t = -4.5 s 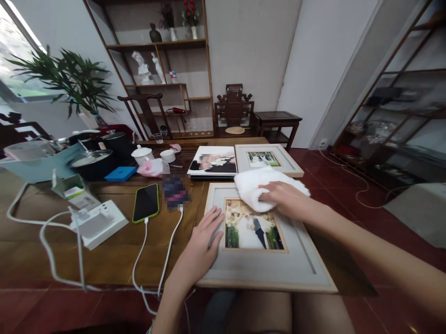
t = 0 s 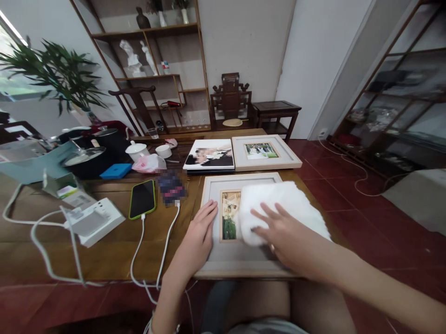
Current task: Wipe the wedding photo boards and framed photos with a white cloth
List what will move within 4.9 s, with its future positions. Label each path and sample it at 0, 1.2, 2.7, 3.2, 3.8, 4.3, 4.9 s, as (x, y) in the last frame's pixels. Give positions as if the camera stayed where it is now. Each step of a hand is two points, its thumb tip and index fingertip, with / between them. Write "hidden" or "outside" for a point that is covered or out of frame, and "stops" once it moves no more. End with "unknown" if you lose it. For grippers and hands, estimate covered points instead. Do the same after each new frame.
white fluffy cloth: (277, 213) (269, 238) (289, 225) (279, 187) (280, 208) (274, 191) (274, 213)
left hand: (213, 222)/(220, 208) (207, 220)/(212, 197) (216, 224)/(225, 209) stops
right hand: (274, 243)/(252, 232) (267, 290)/(242, 275) (311, 261)/(272, 247) (279, 211)/(261, 202) (287, 237)/(263, 225) (268, 214)/(254, 209) (268, 243)/(249, 230)

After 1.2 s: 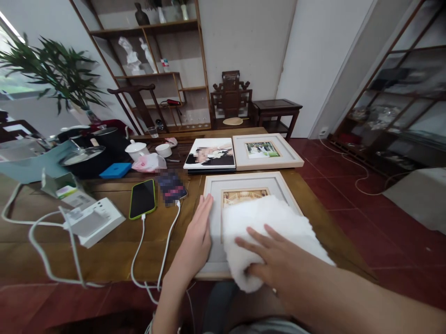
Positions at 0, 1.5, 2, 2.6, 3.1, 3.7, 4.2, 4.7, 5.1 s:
white fluffy cloth: (270, 238) (292, 226) (280, 187) (282, 208) (276, 190) (276, 213) (273, 192) (269, 248) (258, 179)
left hand: (208, 220)/(213, 196) (217, 224)/(226, 209) (216, 224)/(224, 210) (216, 224)/(223, 208) (214, 225)/(223, 208) (216, 225)/(225, 209) stops
right hand: (270, 291)/(244, 276) (314, 262)/(274, 247) (281, 210)/(262, 202) (289, 237)/(265, 225) (269, 214)/(255, 208) (270, 244)/(250, 230) (266, 215)/(250, 209) (259, 296)/(245, 280) (253, 202)/(240, 194)

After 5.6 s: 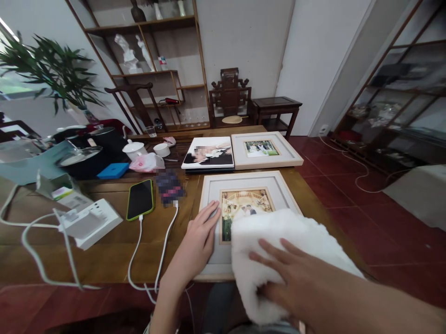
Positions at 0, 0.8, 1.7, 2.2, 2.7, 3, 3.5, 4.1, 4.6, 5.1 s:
white fluffy cloth: (282, 258) (258, 191) (259, 180) (245, 220) (309, 233) (282, 157) (235, 179) (286, 178) (310, 217) (291, 190)
left hand: (214, 225)/(224, 209) (215, 225)/(223, 209) (214, 223)/(222, 205) (210, 219)/(207, 194) (219, 224)/(223, 206) (220, 226)/(225, 210) stops
right hand: (277, 300)/(262, 297) (262, 216)/(238, 209) (257, 202)/(238, 192) (223, 254)/(210, 237) (303, 265)/(284, 264) (294, 188)/(278, 184) (243, 195)/(230, 198) (299, 194)/(283, 197) (315, 240)/(286, 234) (302, 214)/(276, 206)

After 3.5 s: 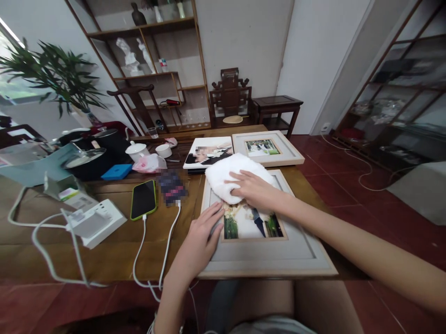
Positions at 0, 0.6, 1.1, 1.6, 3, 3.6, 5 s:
white fluffy cloth: (236, 178) (287, 177) (311, 215) (292, 189) (299, 199) (294, 246) (244, 179)
right hand: (245, 194)/(232, 197) (301, 192)/(284, 196) (316, 237)/(288, 232) (303, 212)/(277, 205) (297, 221)/(278, 216) (290, 287)/(268, 277) (247, 195)/(235, 199)

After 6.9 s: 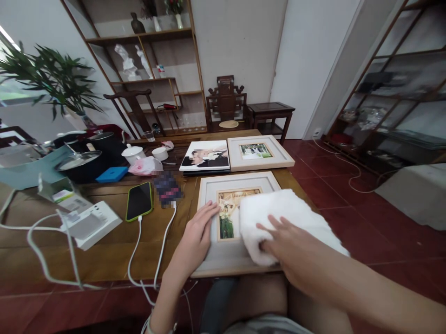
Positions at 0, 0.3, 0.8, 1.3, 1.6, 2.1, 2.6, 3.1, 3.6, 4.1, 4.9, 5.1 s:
white fluffy cloth: (284, 225) (278, 239) (246, 235) (285, 187) (270, 187) (276, 231) (266, 178) (279, 237) (267, 176) (280, 246) (275, 214) (284, 255)
left hand: (213, 219)/(223, 210) (209, 218)/(221, 207) (206, 214)/(213, 201) (217, 223)/(223, 209) (219, 225)/(224, 209) (219, 225)/(225, 210) (217, 223)/(220, 207) (219, 224)/(218, 206) (218, 222)/(219, 205) (215, 220)/(222, 208) stops
right hand: (282, 254)/(260, 248) (284, 274)/(254, 258) (216, 268)/(215, 261) (317, 212)/(290, 215) (285, 201)/(265, 202) (285, 265)/(259, 256) (266, 193)/(248, 186) (279, 272)/(252, 259) (270, 193)/(251, 186) (283, 282)/(258, 276) (272, 245)/(249, 234) (285, 287)/(258, 282)

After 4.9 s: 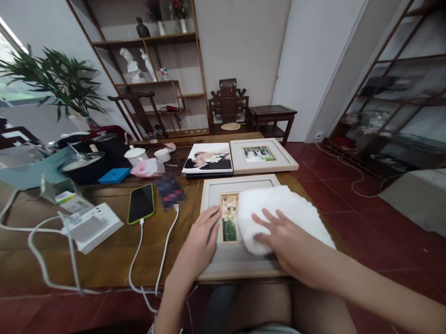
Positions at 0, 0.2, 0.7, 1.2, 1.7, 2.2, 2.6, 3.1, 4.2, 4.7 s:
white fluffy cloth: (280, 219) (290, 263) (262, 181) (278, 258) (253, 182) (272, 255) (265, 196) (237, 183) (262, 247) (250, 193)
right hand: (277, 252)/(253, 240) (292, 297)/(263, 290) (263, 200)/(245, 193) (279, 306)/(254, 296) (255, 203)/(236, 195) (280, 296)/(263, 294) (268, 218)/(246, 211) (239, 197)/(224, 200) (262, 307)/(237, 278) (252, 214)/(229, 203)

